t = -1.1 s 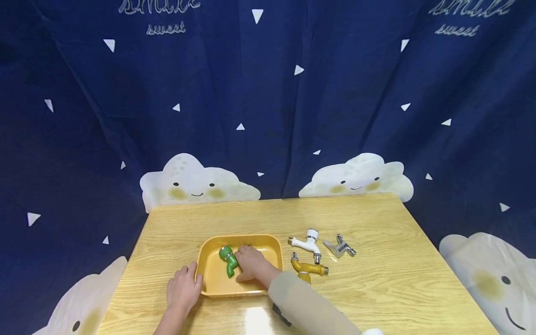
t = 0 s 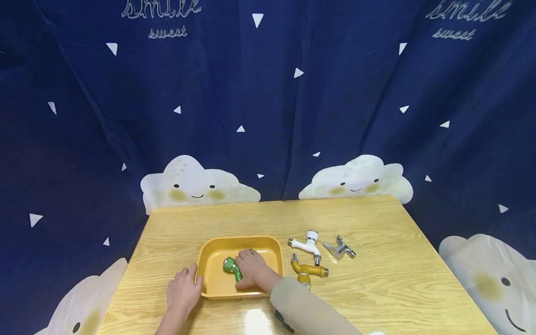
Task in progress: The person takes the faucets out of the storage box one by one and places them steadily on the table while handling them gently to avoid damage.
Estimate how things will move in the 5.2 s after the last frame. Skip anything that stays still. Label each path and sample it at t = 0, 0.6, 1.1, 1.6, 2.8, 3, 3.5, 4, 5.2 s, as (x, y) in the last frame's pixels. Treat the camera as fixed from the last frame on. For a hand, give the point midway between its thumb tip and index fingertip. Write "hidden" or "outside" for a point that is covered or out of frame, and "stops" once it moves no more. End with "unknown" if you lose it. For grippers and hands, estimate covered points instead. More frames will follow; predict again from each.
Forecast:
green faucet: (233, 268) (236, 272) (237, 269) (240, 264) (288, 242) (298, 243) (323, 248) (339, 263) (341, 273)
right hand: (239, 273) (242, 274) (243, 271) (243, 266) (289, 244) (299, 244) (324, 252) (341, 263) (343, 275)

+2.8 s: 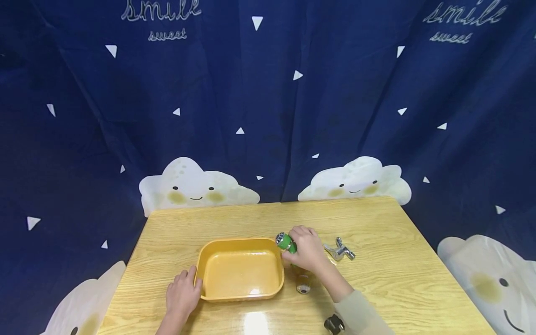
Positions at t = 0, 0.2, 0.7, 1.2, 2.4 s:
green faucet: (287, 244) (297, 244) (322, 250) (339, 265) (340, 275)
right hand: (289, 246) (299, 246) (324, 254) (340, 265) (343, 277)

